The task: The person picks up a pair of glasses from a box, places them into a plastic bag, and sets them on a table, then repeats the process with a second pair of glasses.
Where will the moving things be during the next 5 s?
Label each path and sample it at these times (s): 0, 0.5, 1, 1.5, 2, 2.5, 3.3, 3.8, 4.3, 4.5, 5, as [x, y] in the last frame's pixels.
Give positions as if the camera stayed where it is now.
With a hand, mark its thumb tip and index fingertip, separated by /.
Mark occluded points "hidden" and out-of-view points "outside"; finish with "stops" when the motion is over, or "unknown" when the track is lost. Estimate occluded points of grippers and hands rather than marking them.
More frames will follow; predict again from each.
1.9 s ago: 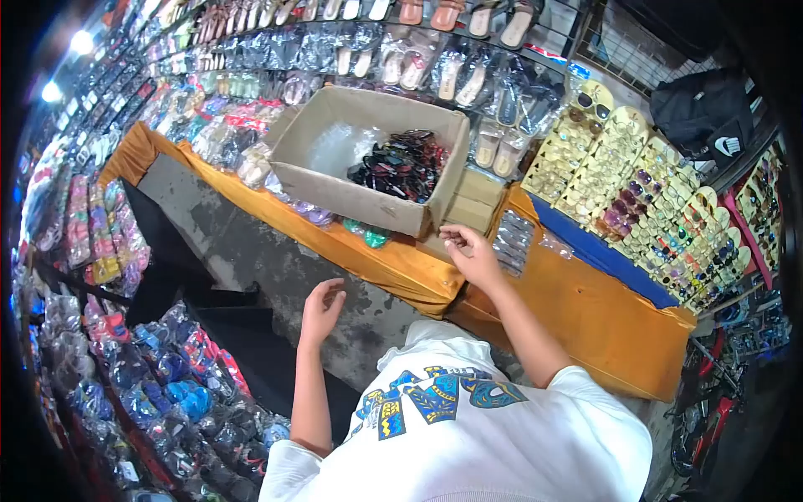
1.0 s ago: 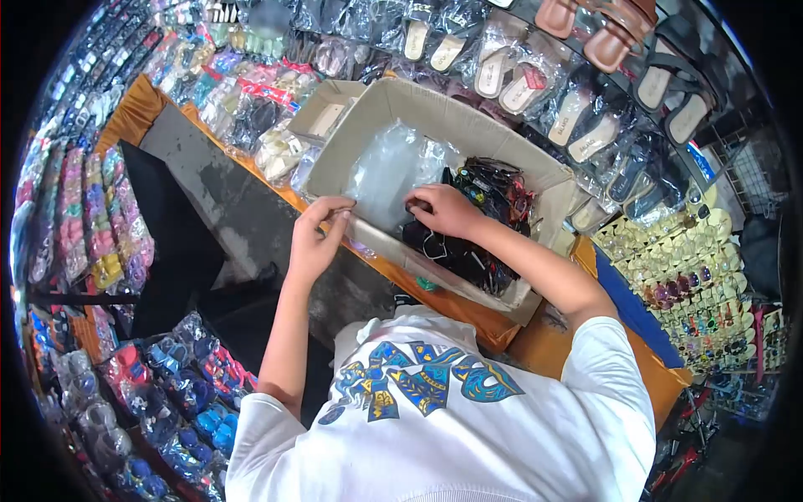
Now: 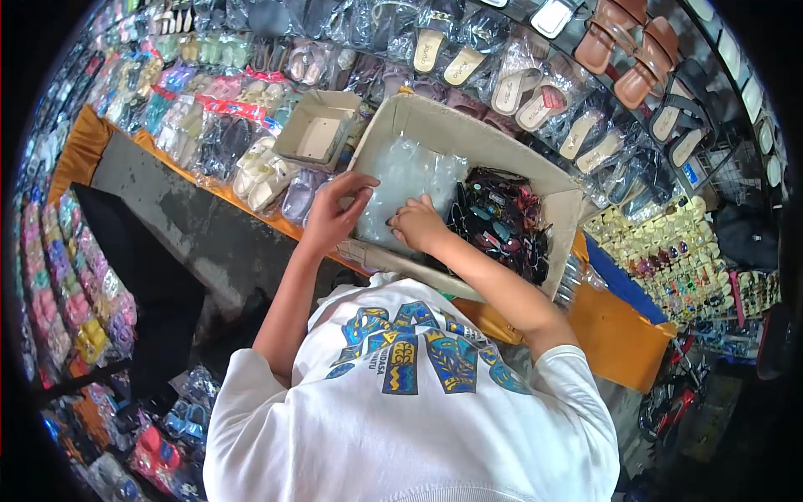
round metal-framed glasses: hidden hidden hidden hidden hidden [543, 207] [513, 212] [500, 207] stops
clear plastic sleeve: [399, 222] [418, 213] [453, 228] [472, 217] [469, 209] [463, 187] stops
left hand: [367, 193]/[374, 184] [384, 198]/[401, 167] [426, 233]/[459, 203] [441, 224]/[466, 189] [442, 219]/[465, 185] [438, 202]/[453, 163] [433, 198]/[448, 161] [437, 196]/[455, 161] [428, 195]/[446, 158] [431, 198]/[449, 162] unknown
right hand: [397, 234]/[395, 229] [431, 216]/[434, 202] [473, 234]/[479, 218] [552, 213]/[550, 213] [551, 210]/[549, 210] [566, 214]/[570, 213] [538, 223]/[541, 223] [549, 218]/[547, 219] [547, 222]/[547, 221] [547, 219]/[545, 217] [529, 215]/[532, 205]

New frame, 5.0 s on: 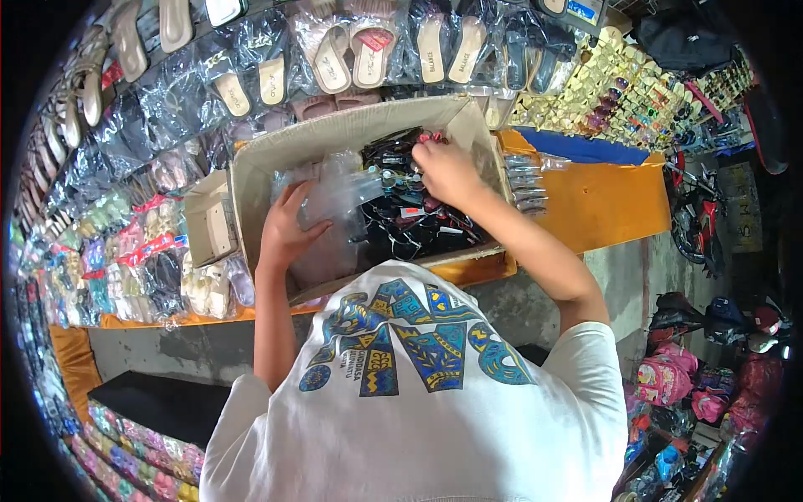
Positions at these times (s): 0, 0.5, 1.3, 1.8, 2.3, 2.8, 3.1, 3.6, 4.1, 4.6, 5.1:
thin metal-framed glasses: hidden hidden [429, 174] [416, 197] [395, 212] [395, 229] [405, 224] [419, 267] [454, 315] [526, 369] [584, 321]
clear plastic sleeve: [338, 198] [341, 194] [349, 195] [368, 206] [381, 213] [389, 228] [403, 223] [417, 266] [454, 315] [526, 368] [584, 320]
right hand: [430, 170]/[425, 159] [411, 172]/[423, 161] [455, 177]/[464, 175] [443, 197]/[448, 193] [430, 208]/[429, 204] [429, 226]/[433, 223] [444, 221]/[451, 221] [454, 252]/[454, 248] [496, 290]/[488, 283] [558, 338]/[549, 331] [608, 310]/[600, 301]

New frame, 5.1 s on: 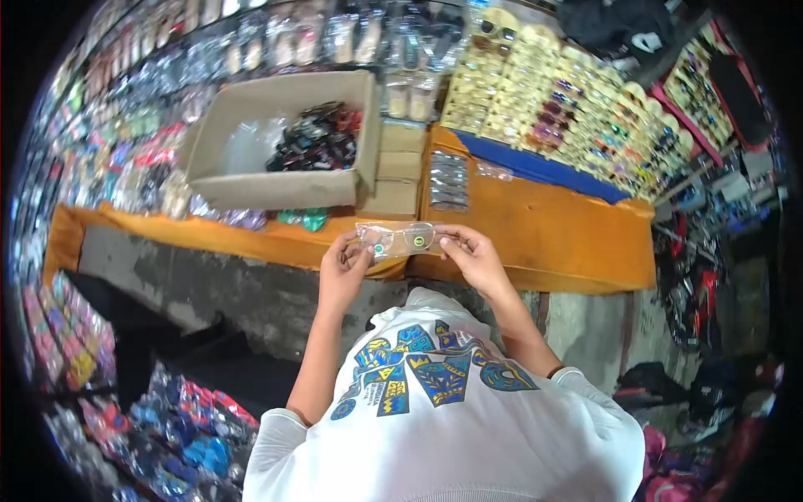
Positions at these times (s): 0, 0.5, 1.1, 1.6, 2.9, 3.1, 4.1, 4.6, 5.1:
thin metal-framed glasses: [398, 241] [502, 201] [497, 178] stops
clear plastic sleeve: [398, 240] [501, 200] [496, 177] stops
left hand: [370, 249]/[364, 233] [484, 201]/[478, 191] [487, 176]/[482, 171] [485, 178]/[480, 172] [469, 192]/[467, 184] [440, 206]/[438, 200] [249, 281]/[246, 275] [201, 202]/[202, 198] [215, 132]/[217, 127]
right hand: [442, 242]/[436, 232] [526, 206]/[524, 202] [511, 181]/[510, 179] [507, 184]/[507, 181] [514, 207]/[516, 200] [508, 206]/[508, 199] [327, 152]/[323, 140] [315, 136]/[307, 122] [313, 131]/[304, 118]

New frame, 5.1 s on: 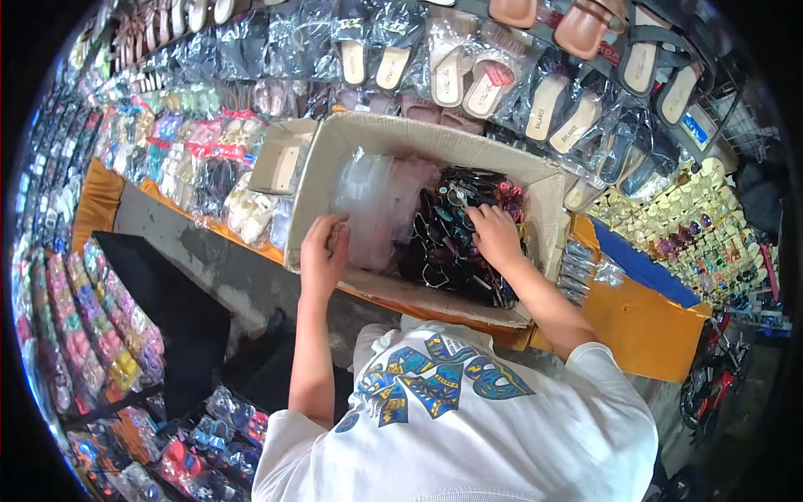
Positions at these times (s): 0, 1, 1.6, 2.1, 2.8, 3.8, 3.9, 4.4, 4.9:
round metal-framed glasses: [465, 202] [472, 247] [479, 254] [481, 221] [481, 235] [472, 244] [475, 246] [471, 242] [466, 248]
clear plastic sleeve: hidden hidden [352, 203] [356, 209] [387, 225] [409, 250] [413, 252] [430, 249] [438, 256]
left hand: [345, 228]/[346, 217] [337, 198]/[343, 192] [327, 201]/[333, 188] [314, 223]/[309, 215] [342, 240]/[338, 230] [369, 248]/[371, 237] [368, 247]/[371, 238] [391, 248]/[390, 235] [413, 257]/[408, 230]
right hand: [479, 234]/[472, 213] [493, 266]/[495, 255] [499, 269]/[502, 258] [521, 245]/[521, 235] [526, 268]/[528, 255] [518, 266]/[516, 253] [520, 267]/[520, 253] [517, 261]/[516, 249] [512, 262]/[508, 253]

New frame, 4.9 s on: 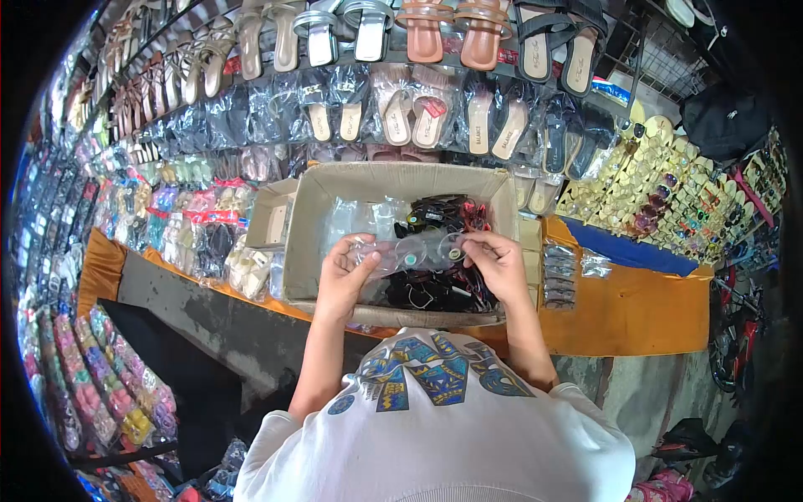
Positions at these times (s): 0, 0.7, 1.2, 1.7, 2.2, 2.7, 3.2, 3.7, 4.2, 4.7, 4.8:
round metal-framed glasses: [432, 252] [426, 254] [413, 267] [422, 304] [449, 401] [529, 402] [620, 314] [603, 288] [592, 281] stops
clear plastic sleeve: [400, 254] [406, 255] [407, 266] [422, 301] [448, 398] [527, 402] [618, 312] [603, 287] [592, 280] stops
left hand: [379, 256]/[372, 237] [388, 261]/[379, 241] [391, 273]/[382, 252] [402, 318]/[389, 294] [407, 423]/[415, 414] [520, 439]/[506, 420] [615, 323]/[611, 312] [602, 290]/[595, 284] [591, 282]/[587, 274] [592, 285]/[587, 277] [600, 288]/[595, 281]
right hand: [465, 247]/[461, 242] [460, 250]/[457, 243] [455, 265]/[455, 260] [467, 312]/[466, 293] [491, 397]/[485, 378] [570, 400]/[568, 389] [643, 318]/[642, 313] [617, 291]/[615, 286] [606, 288]/[604, 280] [610, 290]/[612, 277] [610, 292]/[612, 280]

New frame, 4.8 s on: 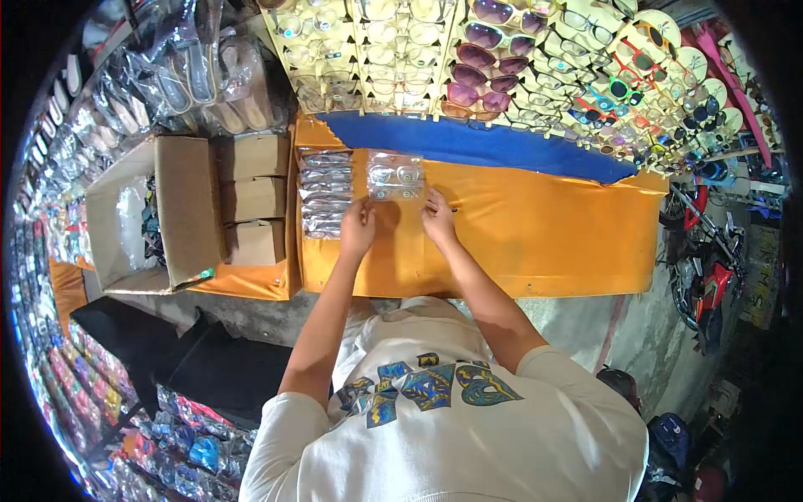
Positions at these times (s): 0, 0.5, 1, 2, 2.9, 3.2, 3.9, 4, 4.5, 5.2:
clear plastic sleeve: hidden hidden hidden hidden hidden [123, 257] [87, 276] [81, 282] [91, 279] [106, 278]
left hand: [372, 211]/[368, 199] [284, 300]/[285, 292] [194, 379]/[192, 373] [157, 401]/[156, 396] [98, 328]/[99, 323] [85, 300]/[85, 295] [81, 288]/[67, 267] [84, 288]/[71, 269] [91, 289]/[80, 267] [108, 288]/[92, 268]
right hand: [421, 208]/[430, 188] [426, 232]/[432, 216] [234, 291]/[230, 278] [115, 301]/[112, 296] [121, 270]/[117, 263] [124, 266]/[126, 259] [86, 278]/[85, 271] [83, 282]/[82, 276] [96, 276]/[94, 265] [117, 277]/[113, 270]

